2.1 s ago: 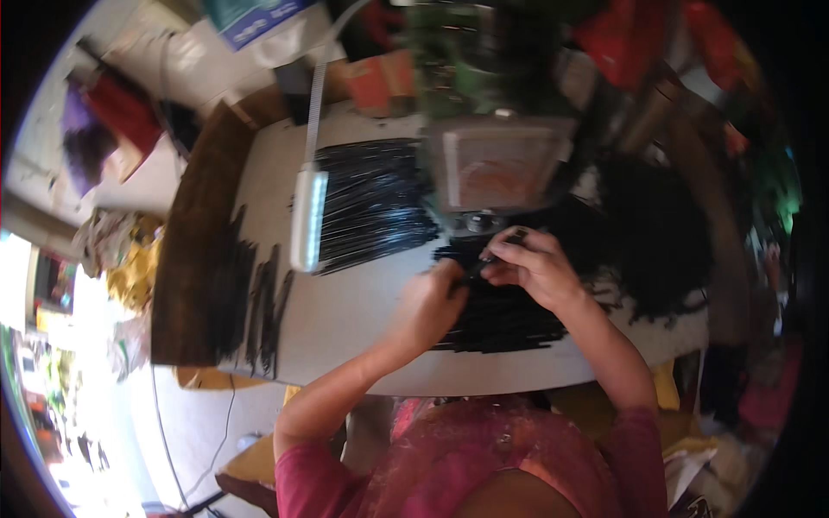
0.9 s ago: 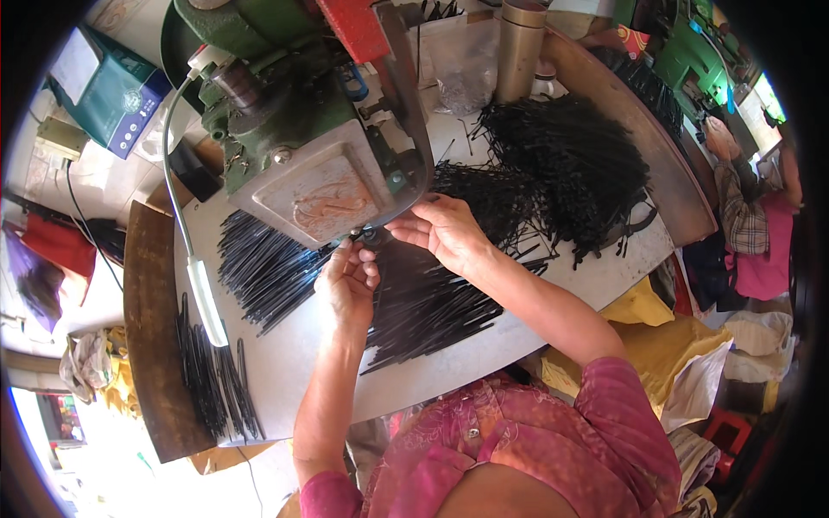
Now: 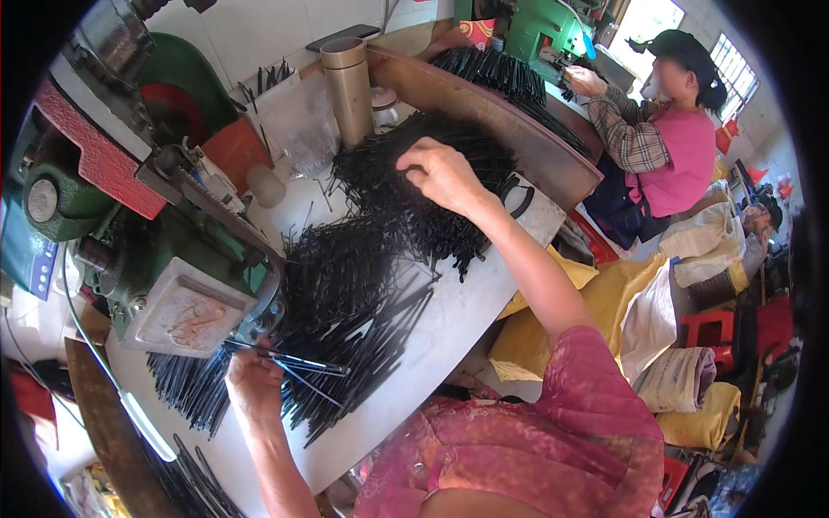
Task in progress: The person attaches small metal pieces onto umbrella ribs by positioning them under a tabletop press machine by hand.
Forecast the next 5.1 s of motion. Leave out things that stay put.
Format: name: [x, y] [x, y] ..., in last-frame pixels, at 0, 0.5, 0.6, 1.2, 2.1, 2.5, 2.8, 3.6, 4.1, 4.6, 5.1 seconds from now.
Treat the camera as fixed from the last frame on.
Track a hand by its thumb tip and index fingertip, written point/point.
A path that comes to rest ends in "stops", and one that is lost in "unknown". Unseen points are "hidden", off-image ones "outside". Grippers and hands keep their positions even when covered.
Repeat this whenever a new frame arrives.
black folding umbrella rib assembly: [290, 361] [283, 404] [277, 391] [286, 391] [287, 392] [288, 390] [284, 395] [289, 386] [292, 382] [250, 453] [220, 490]
thin black umbrella rib rod: hidden hidden hidden [351, 317] [337, 330] [344, 338] [342, 353] [324, 364] [322, 378] [262, 448] hidden
left hand: [248, 348]/[251, 339] [264, 351]/[264, 354] [269, 357]/[264, 347] [276, 354]/[265, 332] [274, 350]/[262, 329] [275, 351]/[265, 331] [274, 354]/[274, 358] [274, 341]/[273, 347] [273, 334]/[261, 340] [238, 398]/[228, 393] [299, 367]/[289, 366]
right hand: [413, 179]/[405, 169] [308, 323]/[311, 312] [292, 338]/[296, 331] [281, 313]/[286, 316] [268, 318]/[274, 326] [272, 321]/[281, 329] [281, 325]/[289, 334] [270, 323]/[278, 333] [272, 323]/[277, 334] [347, 243]/[347, 248] [324, 301]/[324, 295]

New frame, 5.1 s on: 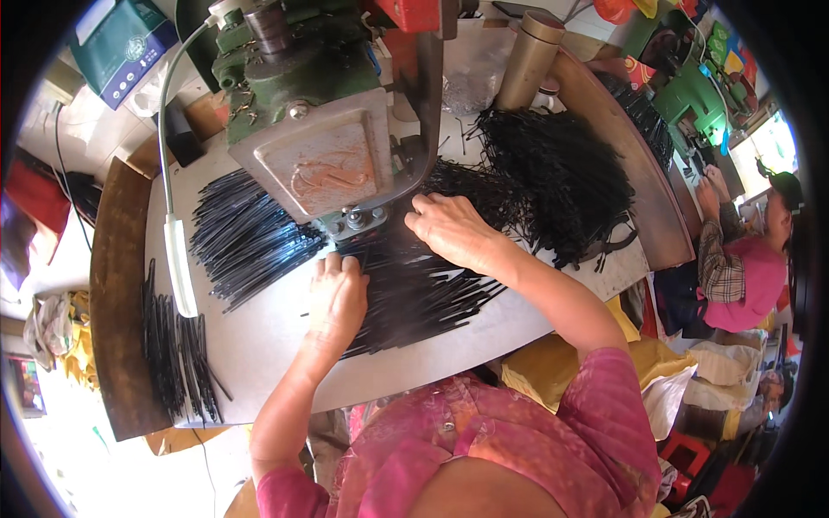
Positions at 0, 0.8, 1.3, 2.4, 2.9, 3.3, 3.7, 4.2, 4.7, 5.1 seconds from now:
black channel umbrella rib: hidden [334, 237] [309, 252] [335, 238] [341, 236] [343, 219] [375, 238] [414, 253] stops
short black umbrella strut: hidden [389, 216] [376, 212] [368, 214] [368, 212] [366, 209] [391, 226] [403, 231] [394, 229] [388, 232]
left hand: [363, 278]/[354, 273] [334, 242]/[334, 234] [320, 257]/[323, 248] [337, 243]/[337, 227] [339, 245]/[339, 228] [332, 247]/[339, 225] [366, 238]/[368, 243] [339, 277]/[338, 270] [290, 269]/[290, 264] [301, 268]/[301, 254]
right hand: [423, 228]/[424, 223] [391, 209]/[389, 211] [396, 198]/[392, 200] [391, 195]/[386, 197] [392, 199]/[390, 201] [389, 195]/[386, 196] [405, 222]/[403, 221] [403, 246]/[408, 250] [397, 232]/[406, 247] [387, 230]/[398, 248]

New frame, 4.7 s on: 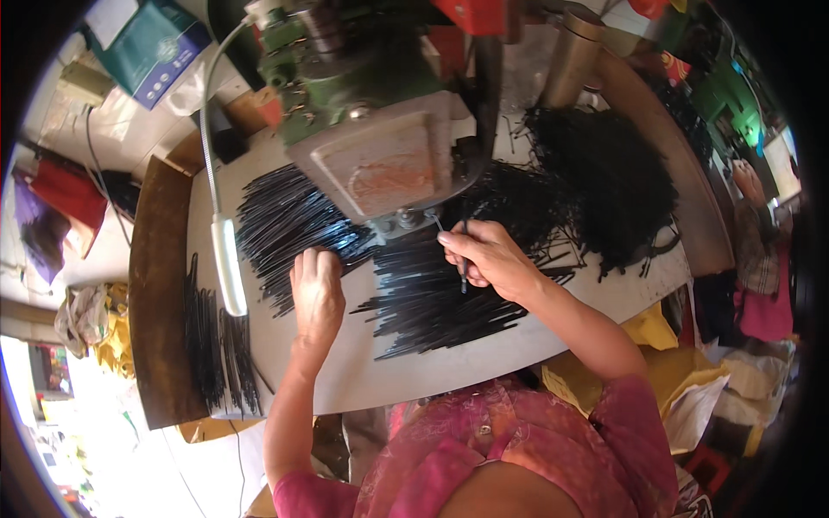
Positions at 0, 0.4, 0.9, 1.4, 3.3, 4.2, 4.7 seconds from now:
black channel umbrella rib: [462, 256] [458, 256] [449, 249] [447, 246] [408, 216] stops
short black umbrella strut: [442, 229] [436, 232] [428, 220] [426, 219] hidden hidden hidden
long black channel umbrella rib: hidden hidden [363, 237] [379, 237] [383, 223] stops
left hand: [335, 267]/[335, 262] [346, 267]/[346, 252] [356, 250]/[360, 235] [376, 250]/[376, 235] [371, 214]/[385, 224] stops
right hand: [444, 232]/[453, 248] [434, 230]/[445, 249] [424, 219]/[436, 239] [424, 218]/[441, 237] [452, 186]/[444, 192] stops

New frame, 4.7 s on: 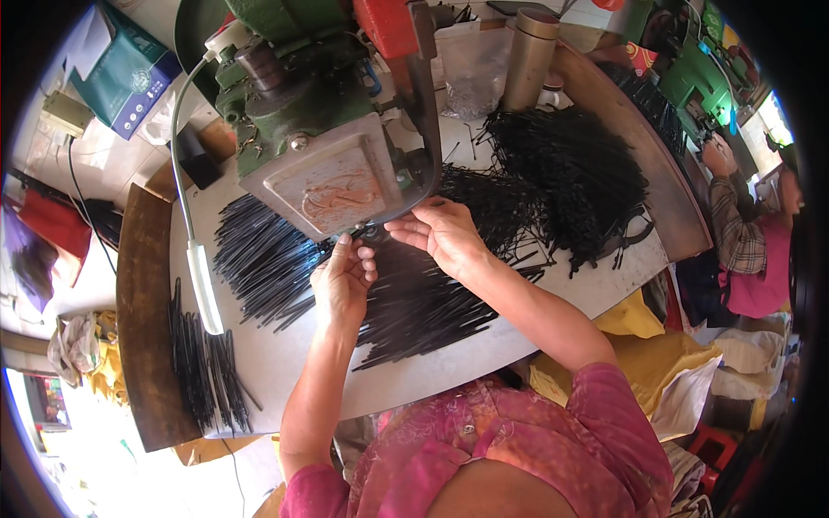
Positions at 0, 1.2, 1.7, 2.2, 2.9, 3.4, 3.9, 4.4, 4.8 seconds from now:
black channel umbrella rib: [372, 231] [360, 326] [359, 318] [360, 318] [364, 317] [359, 319] [378, 309] [372, 310] [279, 354]
long black channel umbrella rib: [355, 236] [355, 316] [351, 305] [352, 305] [354, 305] [350, 306] [365, 298] [361, 299] [272, 350]
thin black umbrella rib rod: hidden hidden [463, 273] [452, 274] [452, 275] [448, 287] [417, 300] [397, 312] [299, 354]
left hand: [343, 235]/[359, 243] [354, 261]/[354, 264] [364, 266]/[362, 251] [364, 264]/[364, 245] [364, 263]/[364, 244] [363, 264]/[364, 273] [372, 250]/[376, 261] [369, 247]/[373, 260] [295, 294]/[290, 295]
right hand: [415, 197]/[405, 207] [536, 189]/[536, 178] [389, 231]/[391, 239] [387, 228]/[399, 243] [387, 231]/[401, 246] [391, 238]/[397, 250] [379, 237]/[379, 246] [392, 234]/[393, 244] [470, 209]/[467, 212]

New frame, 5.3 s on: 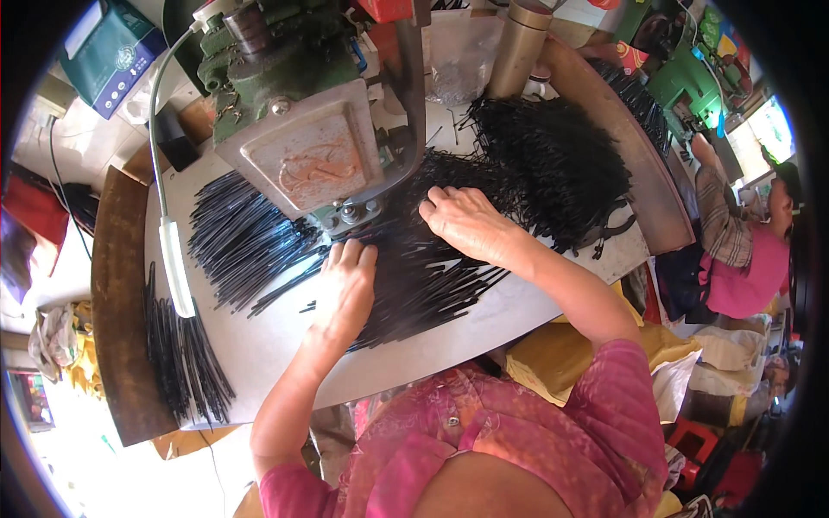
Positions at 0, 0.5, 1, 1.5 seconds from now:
short black umbrella strut: hidden hidden [399, 215] [374, 206]
left hand: [365, 269]/[369, 261] [359, 256]/[358, 251] [350, 257]/[351, 253] [341, 251]/[344, 243]
right hand: [444, 221]/[440, 212] [430, 213]/[426, 203] [406, 218]/[405, 220] [387, 193]/[381, 193]

